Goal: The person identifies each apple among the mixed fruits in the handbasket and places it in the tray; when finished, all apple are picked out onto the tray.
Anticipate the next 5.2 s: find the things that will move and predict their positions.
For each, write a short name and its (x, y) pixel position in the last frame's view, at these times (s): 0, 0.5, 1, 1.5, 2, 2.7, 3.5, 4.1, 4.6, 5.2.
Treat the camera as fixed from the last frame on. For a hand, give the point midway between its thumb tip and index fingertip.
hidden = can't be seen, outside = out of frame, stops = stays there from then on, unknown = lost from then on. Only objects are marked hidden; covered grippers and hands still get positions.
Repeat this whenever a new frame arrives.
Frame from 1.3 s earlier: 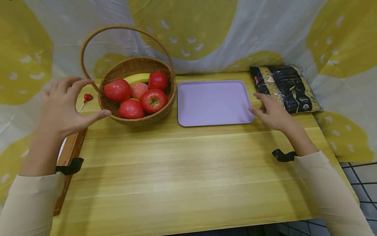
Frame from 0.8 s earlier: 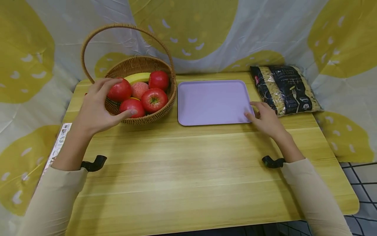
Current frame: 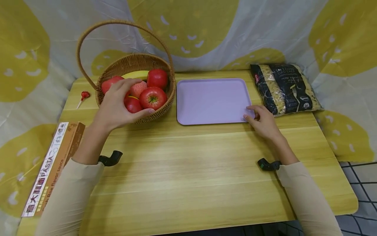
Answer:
red apple: (153, 98) (153, 98) (153, 98) (153, 98) (156, 100) (152, 93) (185, 85) (202, 89) (196, 83) (195, 83)
left hand: (143, 96) (151, 97) (153, 95) (155, 102) (156, 100) (152, 87) (185, 80) (201, 83) (194, 77) (191, 77)

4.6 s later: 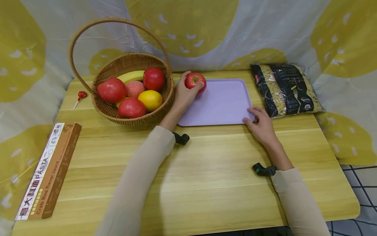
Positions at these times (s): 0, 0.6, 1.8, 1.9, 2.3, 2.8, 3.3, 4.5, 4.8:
left hand: (193, 77) (190, 77) (192, 91) (195, 93) (185, 98) (137, 83) (121, 80) (115, 83) (117, 83)

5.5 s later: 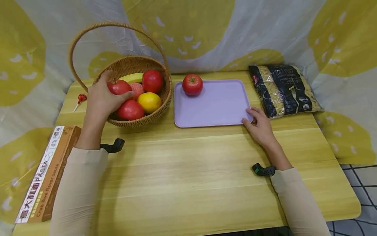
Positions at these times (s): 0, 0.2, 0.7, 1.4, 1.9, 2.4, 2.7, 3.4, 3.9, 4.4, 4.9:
red apple: (118, 90) (120, 89) (127, 84) (164, 87) (199, 91) (215, 91) (220, 87) stops
left hand: (117, 79) (116, 80) (128, 77) (166, 83) (202, 88) (217, 88) (219, 84) (218, 83) (216, 83) (216, 85) (204, 94)

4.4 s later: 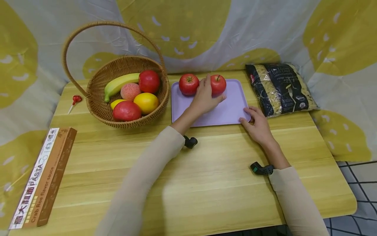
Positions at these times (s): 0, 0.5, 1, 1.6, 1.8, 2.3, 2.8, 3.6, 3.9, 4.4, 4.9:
red apple: (127, 112) (127, 112) (127, 112) (127, 112) (127, 112) (127, 112) (127, 112) (129, 110) (129, 108) (126, 99) (137, 95)
left hand: (214, 84) (202, 93) (164, 84) (141, 78) (135, 85) (135, 95) (131, 101) (127, 106) (126, 105) (126, 98) (137, 93)

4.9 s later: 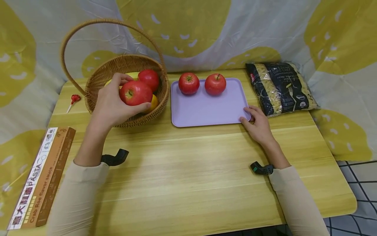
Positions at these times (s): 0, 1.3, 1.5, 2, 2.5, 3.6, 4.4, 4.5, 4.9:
red apple: (136, 94) (194, 102) (195, 102) (192, 103) stops
left hand: (136, 92) (194, 99) (195, 99) (191, 99) (190, 100) (190, 104) (149, 77) (148, 74) (148, 70)

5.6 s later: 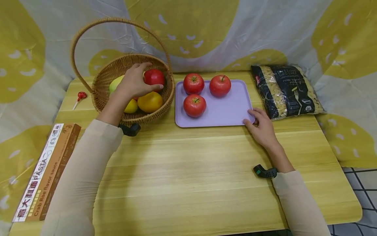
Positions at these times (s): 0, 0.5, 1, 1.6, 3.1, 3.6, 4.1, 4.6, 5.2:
red apple: (154, 80) (155, 79) (155, 79) (157, 81) (166, 83) (202, 90) (222, 98) (226, 102) (224, 104)
left hand: (153, 73) (155, 74) (158, 76) (160, 78) (168, 80) (204, 89) (223, 96) (225, 99) (223, 102)

